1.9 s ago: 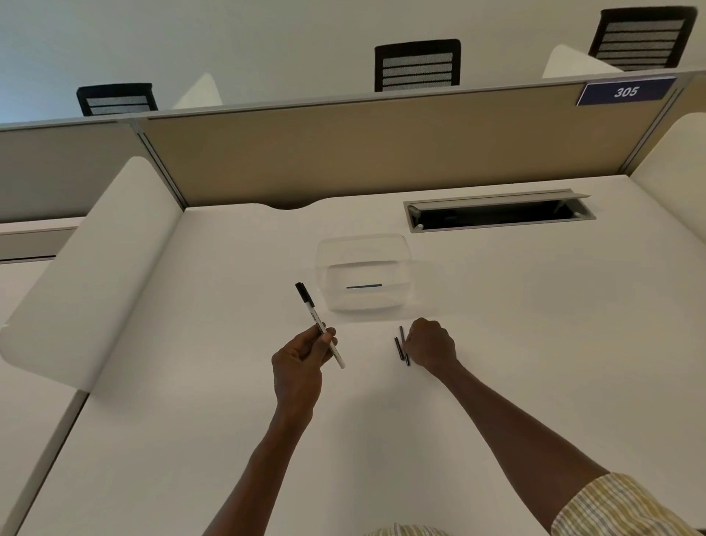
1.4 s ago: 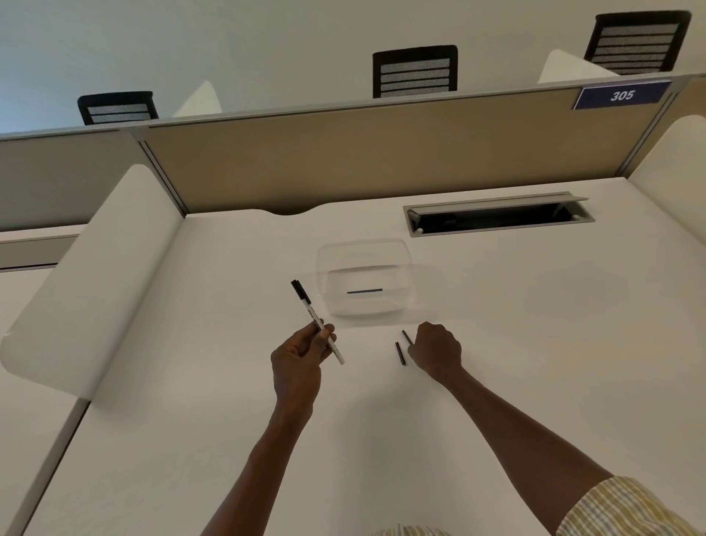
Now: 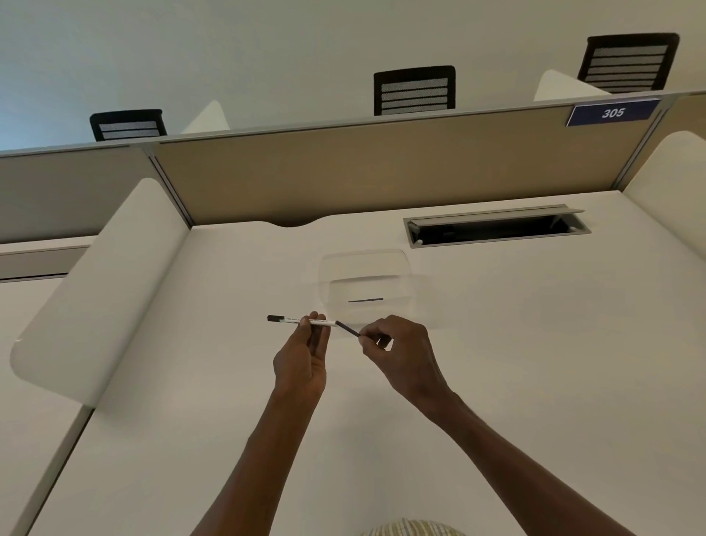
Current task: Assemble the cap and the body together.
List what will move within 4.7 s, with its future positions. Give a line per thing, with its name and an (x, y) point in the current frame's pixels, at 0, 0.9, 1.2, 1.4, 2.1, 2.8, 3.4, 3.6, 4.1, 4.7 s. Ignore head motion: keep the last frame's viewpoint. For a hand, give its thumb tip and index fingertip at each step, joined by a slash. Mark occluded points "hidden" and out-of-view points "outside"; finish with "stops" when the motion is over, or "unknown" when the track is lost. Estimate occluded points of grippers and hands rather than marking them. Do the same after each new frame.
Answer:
white pen with black cap: (302, 320) (322, 333) (328, 333) (333, 333) (340, 333) (336, 343) (333, 344) (332, 344) (328, 341) (329, 335)
thin grey pen part: (353, 332) (374, 329) (372, 334) (373, 332) (374, 319) hidden hidden hidden hidden hidden
short black pen part: hidden hidden hidden hidden hidden (400, 361) (399, 358) (398, 356) (366, 314) (359, 304)
left hand: (310, 322)/(316, 317) (328, 331)/(331, 327) (333, 333)/(337, 330) (338, 332)/(344, 331) (354, 327)/(361, 309) (353, 337)/(354, 324) (344, 338)/(347, 326) (340, 338)/(348, 325) (343, 327)/(349, 312) (343, 320)/(351, 308)
right hand: (365, 339)/(362, 341) (349, 333)/(349, 312) (346, 333)/(345, 323) (349, 326)/(350, 320) (357, 318)/(355, 311) (398, 363)/(410, 364) (404, 365)/(409, 364) (408, 362)/(409, 366) (381, 310)/(379, 302) (377, 298)/(374, 291)

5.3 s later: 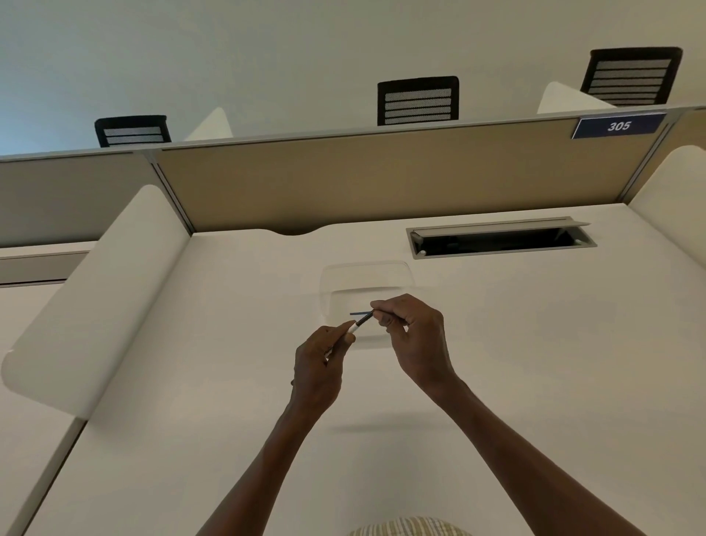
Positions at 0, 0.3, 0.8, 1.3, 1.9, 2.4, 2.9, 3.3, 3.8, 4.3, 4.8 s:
white pen with black cap: (330, 351) (333, 348) (331, 343) (323, 337) (323, 333) (324, 330) (325, 327) (322, 320) stops
left hand: (348, 336)/(354, 320) (357, 333)/(361, 317) (354, 328)/(365, 330) (355, 322)/(363, 317) (356, 325)/(362, 331) (355, 327)/(365, 323) (354, 323)/(365, 325) (350, 320)/(364, 312) (349, 316)/(357, 323) (349, 312)/(361, 310) (350, 312)/(361, 310)
right hand: (384, 311)/(376, 302) (382, 315)/(369, 307) (373, 317)/(368, 311) (372, 314)/(376, 323) (370, 327)/(378, 331) (376, 316)/(390, 342) (372, 324)/(389, 334) (374, 311)/(387, 331) (369, 318)/(380, 326) (372, 307)/(380, 320) (370, 305)/(369, 327)

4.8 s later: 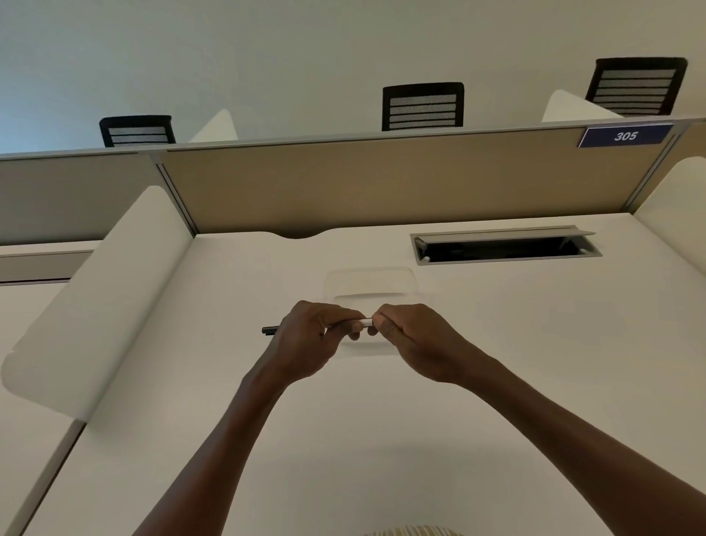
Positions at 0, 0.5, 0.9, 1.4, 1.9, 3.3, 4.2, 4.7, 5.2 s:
white pen with black cap: (322, 327) (328, 322) (328, 323) (339, 323) (355, 313) (397, 315) hidden hidden (383, 325)
left hand: (357, 320)/(368, 319) (359, 318)/(371, 315) (359, 315)/(367, 319) (363, 316)/(374, 308) (363, 299)/(374, 311) (340, 383)/(314, 357) (339, 383)/(315, 357) (340, 383)/(315, 357) (338, 368)/(334, 353)
right hand: (377, 314)/(375, 335) (381, 312)/(395, 337) (374, 309)/(390, 331) (386, 308)/(396, 328) (363, 293)/(365, 293) (392, 265)/(406, 297) (376, 278)/(393, 318) (373, 285)/(389, 327) (374, 277)/(379, 310)

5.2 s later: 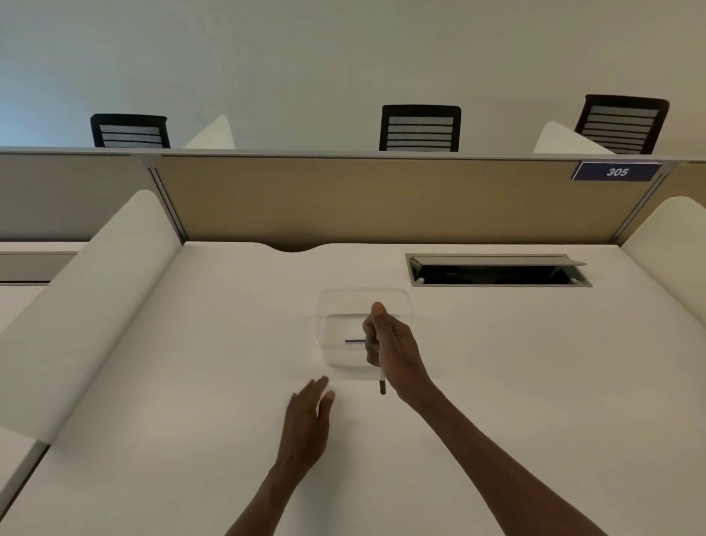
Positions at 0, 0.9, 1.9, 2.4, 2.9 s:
white pen with black cap: (382, 356) (365, 356) (375, 425) stops
left hand: (329, 394)/(325, 377) (326, 368)/(331, 361) (331, 430)/(327, 401) (331, 438)/(326, 405) (331, 438)/(326, 405)
right hand: (374, 304)/(378, 340) (400, 342)/(395, 347) (383, 461)/(388, 460) (379, 457)/(386, 455) (374, 458)/(384, 456)

